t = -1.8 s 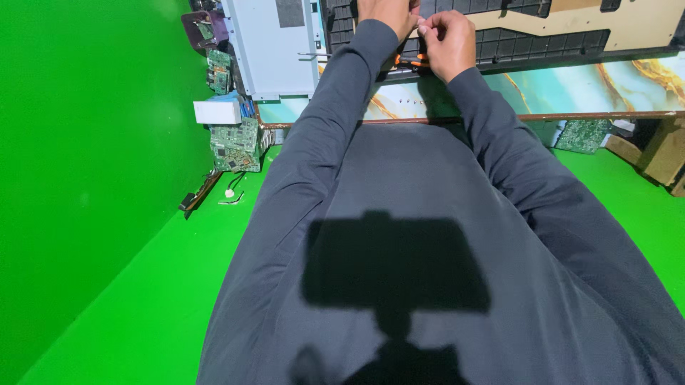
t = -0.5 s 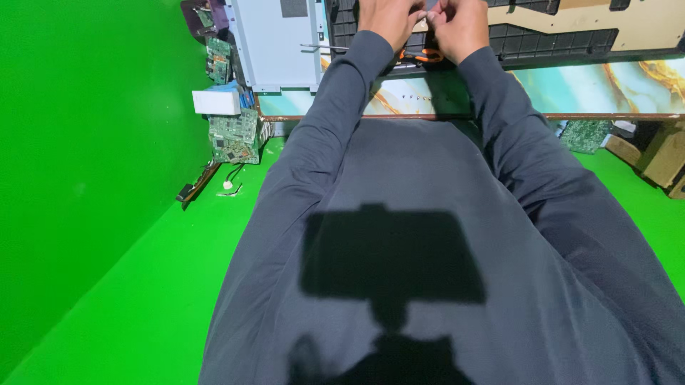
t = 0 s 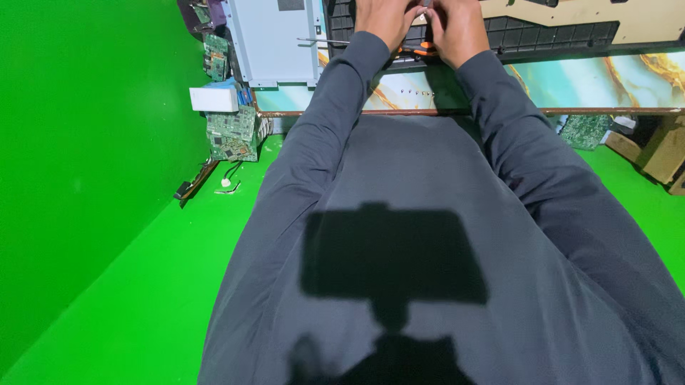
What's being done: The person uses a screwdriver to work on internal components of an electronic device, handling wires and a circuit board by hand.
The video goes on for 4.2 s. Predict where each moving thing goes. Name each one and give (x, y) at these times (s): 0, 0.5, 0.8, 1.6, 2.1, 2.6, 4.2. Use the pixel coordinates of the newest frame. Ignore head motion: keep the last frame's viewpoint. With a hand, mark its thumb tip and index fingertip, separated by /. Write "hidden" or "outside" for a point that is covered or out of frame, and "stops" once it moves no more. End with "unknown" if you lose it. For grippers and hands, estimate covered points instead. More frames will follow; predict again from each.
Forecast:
right hand: (432, 12)/(435, 9) (435, 8)/(438, 3) (433, 4)/(435, 6) (420, 18)/(420, 13) (425, 13)/(424, 8) (424, 14)/(423, 10) (426, 11)/(428, 2)

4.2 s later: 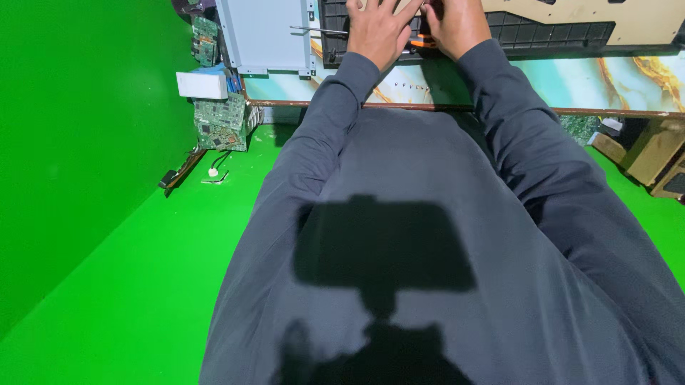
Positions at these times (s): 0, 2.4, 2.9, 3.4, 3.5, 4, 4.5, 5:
long screwdriver with orange and black handle: (413, 42) (413, 42) (413, 42) (413, 42) (413, 42) (424, 29) (593, 7) outside
left hand: (405, 23)/outside (408, 23)/outside (413, 22)/outside (420, 29)/outside (419, 34)/(413, 1) (400, 29)/(409, 16) (428, 38)/(435, 34) (472, 47)/(482, 31)

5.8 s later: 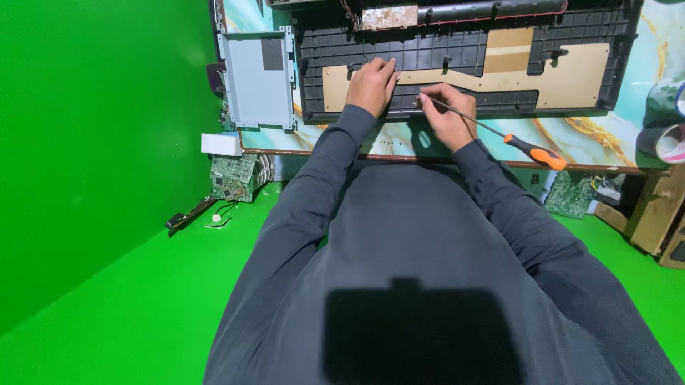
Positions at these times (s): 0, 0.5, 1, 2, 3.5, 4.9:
long screwdriver with orange and black handle: (519, 144) (509, 145) (557, 131) (545, 194) (497, 173) (461, 140)
small metal screw: hidden hidden (421, 77) (401, 86) (377, 72) (370, 78)
left hand: (396, 74)/(394, 64) (397, 66)/(396, 65) (415, 76)/(417, 70) (387, 85)/(397, 76) (371, 79)/(386, 71) (348, 95)/(359, 69)
right hand: (422, 96)/(422, 92) (417, 96)/(418, 92) (435, 86)/(435, 79) (406, 98)/(411, 90) (383, 84)/(388, 79) (376, 84)/(379, 82)

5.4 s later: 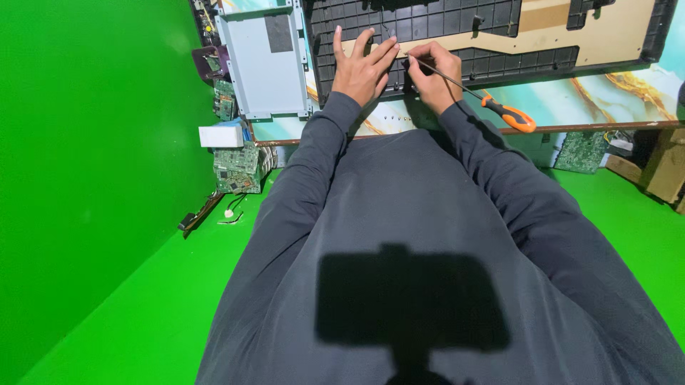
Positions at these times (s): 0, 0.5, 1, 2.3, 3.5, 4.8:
long screwdriver with orange and black handle: (496, 107) (493, 100) (489, 97) (495, 65) (480, 37) (488, 41)
right hand: (411, 58)/(413, 54) (410, 54)/(412, 52) (409, 55)/(413, 53) (407, 53)/(410, 51) (405, 51)/(404, 47) (408, 47)/(406, 42)

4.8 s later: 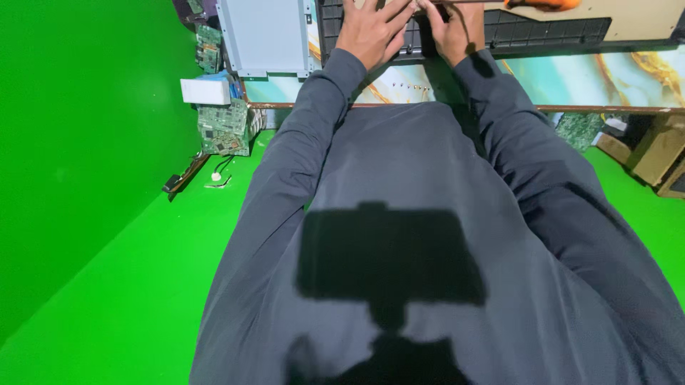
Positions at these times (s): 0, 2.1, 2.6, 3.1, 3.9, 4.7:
long screwdriver with orange and black handle: (519, 2) hidden hidden (434, 30) outside outside
small metal screw: hidden hidden hidden (392, 37) (409, 33) hidden
right hand: (427, 2)/outside (459, 32)/(465, 24) (456, 46)/(463, 39) (443, 46)/(453, 28) (419, 43)/(421, 35) (455, 29)/(459, 19)

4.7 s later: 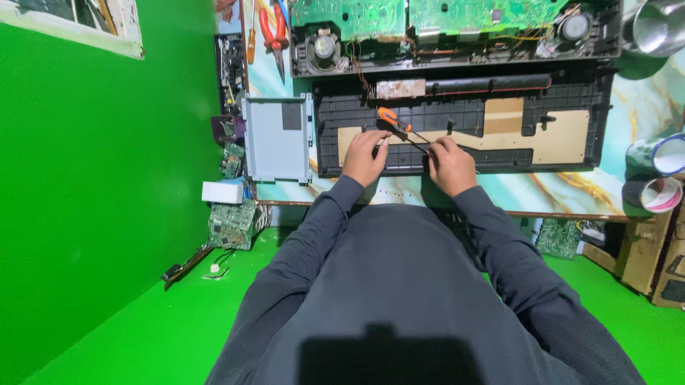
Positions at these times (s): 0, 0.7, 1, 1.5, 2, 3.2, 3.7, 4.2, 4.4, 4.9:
long screwdriver with orange and black handle: (402, 125) (409, 160) (409, 167) stops
left hand: (385, 142)/(388, 135) (381, 159)/(390, 143) (385, 164)/(396, 145) (381, 160)/(398, 143) (382, 155)/(402, 143) (386, 157)/(406, 144) stops
right hand: (429, 156)/(430, 150) (417, 163)/(418, 157) (408, 159)/(409, 155) (410, 154)/(409, 152) (408, 154)/(409, 151) (411, 150)/(412, 149) (415, 152)/(416, 150) (413, 152)/(416, 152) stops

